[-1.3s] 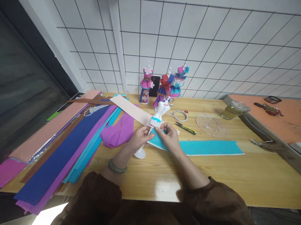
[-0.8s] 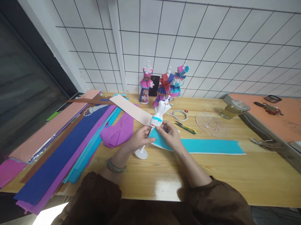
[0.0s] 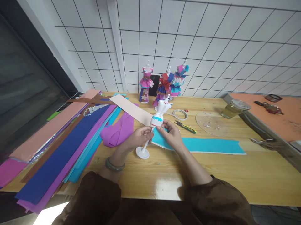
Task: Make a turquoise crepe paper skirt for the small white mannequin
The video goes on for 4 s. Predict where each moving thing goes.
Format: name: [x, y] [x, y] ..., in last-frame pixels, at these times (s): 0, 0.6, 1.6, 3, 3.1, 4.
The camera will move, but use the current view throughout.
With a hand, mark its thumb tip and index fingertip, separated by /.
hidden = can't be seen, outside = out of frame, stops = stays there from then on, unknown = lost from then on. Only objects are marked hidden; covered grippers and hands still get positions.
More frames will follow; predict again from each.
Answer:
small white mannequin: [157, 120] [153, 122] [150, 119] [153, 121] stops
turquoise crepe paper strip: [198, 145] [194, 145] [191, 143] stops
left hand: [155, 134]/[158, 132] [153, 129]/[150, 119] [149, 128]/[144, 113] [151, 130]/[149, 116] stops
right hand: [157, 127]/[158, 124] [154, 130]/[153, 125] [154, 134]/[150, 132] [155, 134]/[152, 132] stops

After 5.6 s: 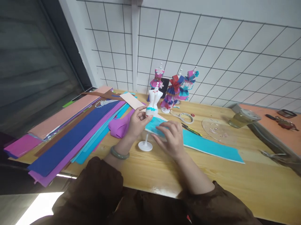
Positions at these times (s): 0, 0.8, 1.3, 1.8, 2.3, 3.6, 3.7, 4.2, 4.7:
small white mannequin: [151, 111] [152, 113] [158, 117] [160, 117] [162, 118] stops
left hand: [153, 117]/[148, 107] [154, 118]/[150, 110] [159, 121]/[155, 113] [160, 124]/[157, 113] [160, 122]/[158, 114] [162, 125]/[158, 113] [162, 126]/[158, 113] stops
right hand: [155, 135]/[156, 128] [149, 138]/[144, 135] [164, 125]/[163, 120] [162, 129]/[163, 132] [163, 128]/[161, 129] [164, 130]/[161, 129] [164, 130]/[161, 128] [164, 129]/[162, 128] [165, 127]/[165, 128]

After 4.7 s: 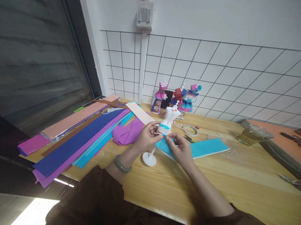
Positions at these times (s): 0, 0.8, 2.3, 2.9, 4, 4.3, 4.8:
small white mannequin: [165, 128] [158, 125] [160, 128] [162, 131] [161, 127] stops
left hand: [165, 137]/[161, 123] [161, 131]/[154, 122] [162, 133]/[155, 125] [163, 136]/[160, 126] [163, 136]/[158, 123] stops
right hand: [166, 137]/[167, 138] [164, 142]/[167, 133] [167, 135]/[164, 137] [162, 139]/[163, 144] [165, 138]/[163, 138] stops

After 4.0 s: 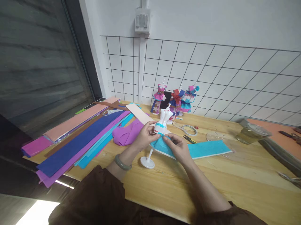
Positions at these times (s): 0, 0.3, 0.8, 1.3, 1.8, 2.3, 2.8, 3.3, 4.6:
small white mannequin: [160, 127] [161, 127] [161, 127] [162, 128] [161, 127] [162, 127] [162, 127] [163, 128] [154, 127]
left hand: [162, 136]/[157, 123] [163, 136]/[158, 122] [163, 136]/[158, 123] [164, 137]/[159, 124] [163, 136]/[158, 122] [164, 137]/[159, 122] [164, 137]/[159, 123] [164, 137]/[159, 123] [158, 131]/[151, 124]
right hand: [164, 138]/[162, 138] [164, 137]/[163, 139] [165, 137]/[164, 138] [164, 137]/[166, 137] [163, 138]/[163, 139] [164, 139]/[163, 139] [164, 138]/[164, 138] [165, 137]/[167, 138] [160, 145]/[156, 142]

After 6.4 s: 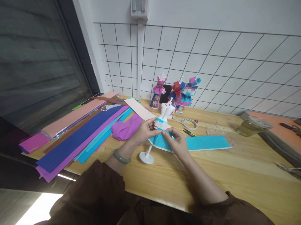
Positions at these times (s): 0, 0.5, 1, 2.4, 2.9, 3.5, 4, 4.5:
small white mannequin: [161, 122] [159, 122] [159, 121] [161, 123] [160, 123] [155, 120] [154, 120] [157, 122]
left hand: [163, 132]/[162, 118] [162, 131]/[162, 118] [161, 131]/[160, 117] [162, 132]/[163, 118] [163, 132]/[163, 121] [160, 126]/[159, 122] stops
right hand: [163, 132]/[164, 135] [164, 133]/[162, 135] [164, 132]/[164, 132] [163, 132]/[165, 132] [163, 133]/[164, 133] [160, 141]/[154, 137] [159, 143]/[151, 140] [167, 131]/[164, 127]

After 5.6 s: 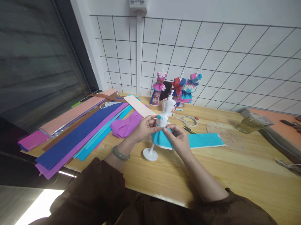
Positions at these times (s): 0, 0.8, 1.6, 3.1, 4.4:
left hand: [162, 129]/[160, 117] [162, 129]/[158, 111] [161, 128]/[157, 110] [161, 128]/[160, 114] [162, 129]/[162, 116]

